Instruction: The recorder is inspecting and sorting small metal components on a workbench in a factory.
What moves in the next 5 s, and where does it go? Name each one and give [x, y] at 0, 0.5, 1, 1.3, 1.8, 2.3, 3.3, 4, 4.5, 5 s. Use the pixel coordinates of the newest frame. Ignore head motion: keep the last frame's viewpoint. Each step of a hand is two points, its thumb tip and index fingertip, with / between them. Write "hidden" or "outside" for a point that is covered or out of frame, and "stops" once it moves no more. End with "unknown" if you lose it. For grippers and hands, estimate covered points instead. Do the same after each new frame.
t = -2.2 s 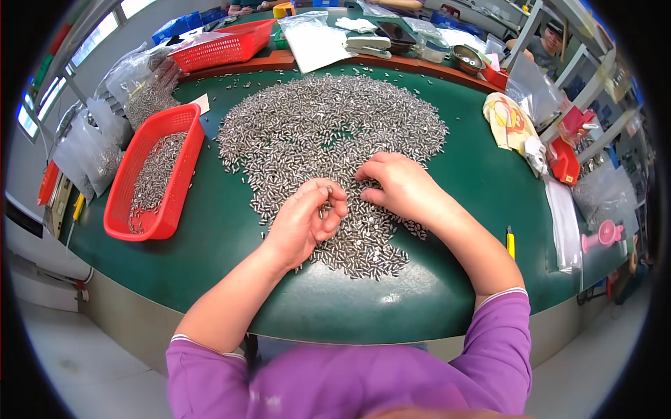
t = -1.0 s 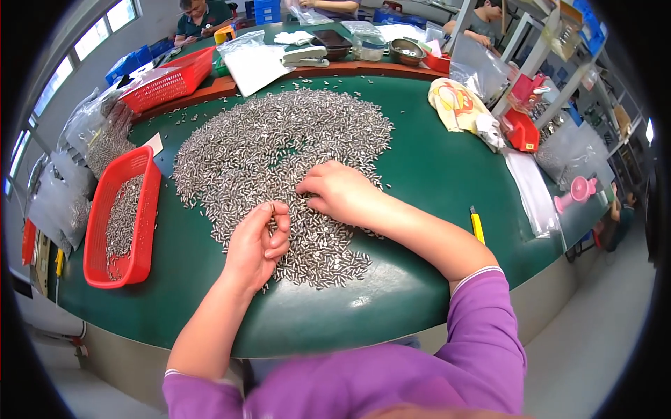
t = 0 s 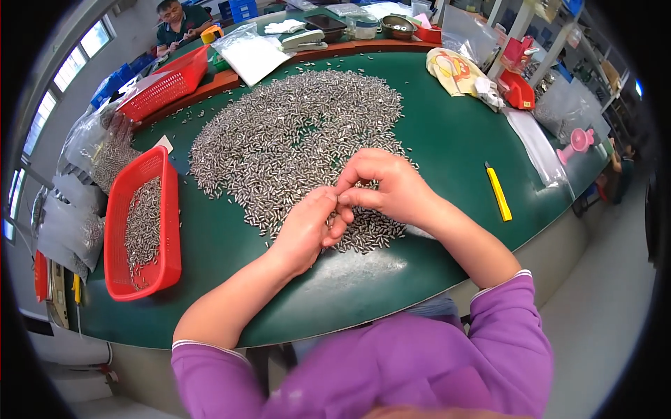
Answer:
left hand: [333, 192]/[343, 201] [337, 198]/[345, 202] [335, 203]/[346, 201] [343, 204]/[348, 200] [336, 195]/[350, 204] [342, 203]/[350, 200] [331, 203]/[343, 199] [336, 198]/[347, 204] [329, 203]/[343, 195] [343, 203]/[344, 200]
right hand: [343, 199]/[341, 189] [356, 191]/[346, 174] [361, 178]/[362, 173] [354, 194]/[351, 189] [362, 194]/[361, 187] [351, 206]/[346, 195] [362, 195]/[364, 188] [359, 200]/[354, 189] [364, 197]/[359, 186] [356, 191]/[354, 183]

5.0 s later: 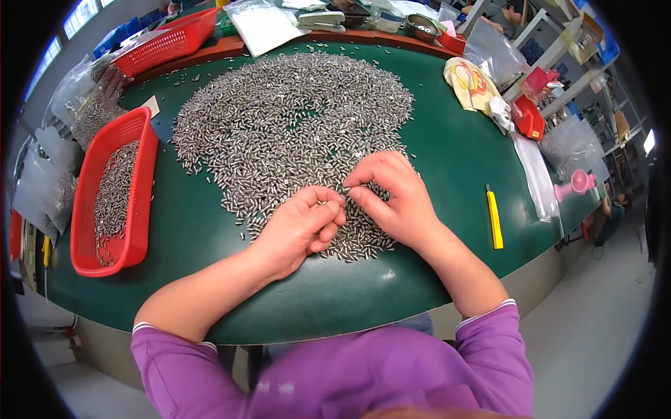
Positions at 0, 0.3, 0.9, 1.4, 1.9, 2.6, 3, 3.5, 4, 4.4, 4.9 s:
left hand: [337, 203]/[339, 200] [332, 200]/[338, 199] [327, 200]/[336, 195] [328, 202]/[338, 200] [330, 203]/[340, 203] [329, 203]/[337, 201] [332, 203]/[338, 202] [330, 203]/[336, 201] [328, 197]/[339, 203] [323, 197]/[339, 204] [332, 203]/[341, 201]
right hand: [354, 192]/[354, 183] [353, 202]/[351, 193] [377, 186]/[376, 175] [364, 186]/[366, 179] [358, 189]/[359, 181] [358, 188]/[359, 181] [354, 191]/[346, 177] [354, 193]/[355, 184] [353, 201]/[349, 189] [350, 198]/[353, 190] [361, 189]/[364, 181]

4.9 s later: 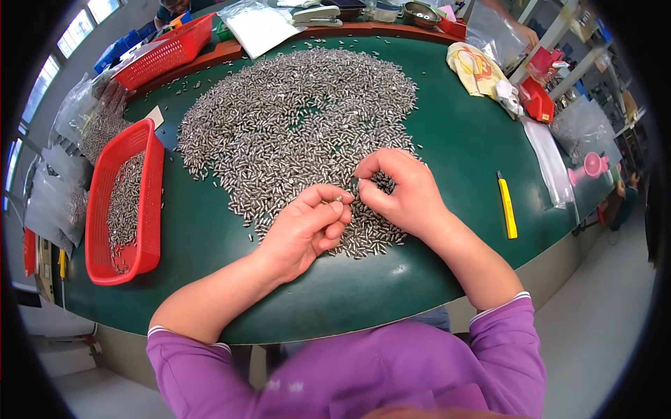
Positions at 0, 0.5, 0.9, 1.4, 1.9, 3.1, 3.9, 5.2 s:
handful of small metal pins: [328, 217] [329, 216] [336, 222] [340, 225] [331, 227] [338, 230] [327, 226] [330, 229]
left hand: [337, 200]/[346, 198] [317, 186]/[350, 191] [311, 182]/[359, 193] [338, 205]/[356, 195] [332, 196]/[344, 205] [345, 208]/[350, 213] [329, 205]/[336, 217] [331, 207]/[342, 212]
right hand: [366, 184]/[368, 176] [359, 194]/[354, 181] [351, 217]/[337, 203] [355, 201]/[355, 193] [360, 184]/[346, 168] [356, 118]/[335, 105] [378, 191]/[371, 177] [369, 185]/[371, 179]

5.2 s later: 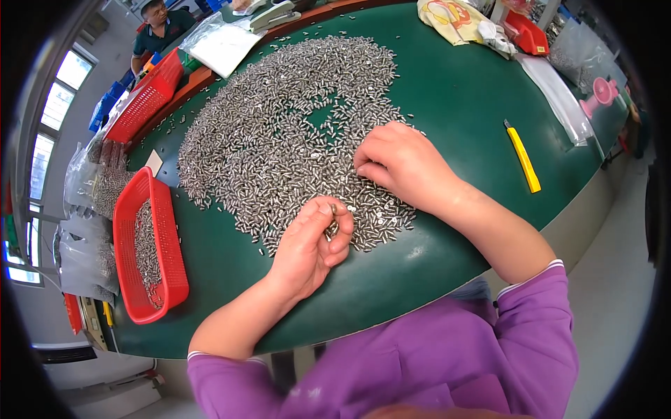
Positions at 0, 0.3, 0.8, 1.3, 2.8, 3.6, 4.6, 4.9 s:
handful of small metal pins: [331, 227] [330, 229] [333, 232] [328, 226] [367, 234] hidden hidden hidden
small silver metal pin: hidden hidden hidden hidden [382, 198] [492, 215] stops
left hand: [327, 205]/[339, 208] [325, 211]/[337, 208] [336, 210]/[343, 201] [323, 205]/[335, 207] [371, 191]/[382, 210] [487, 209]/[487, 220] [484, 210]/[485, 220] [484, 212]/[481, 222]
right hand: [365, 171]/[365, 164] [371, 172]/[363, 161] [352, 205]/[337, 196] [362, 180]/[358, 172] [393, 196]/[392, 186] [500, 216]/[499, 210] [500, 216]/[498, 209] [496, 218]/[499, 214]

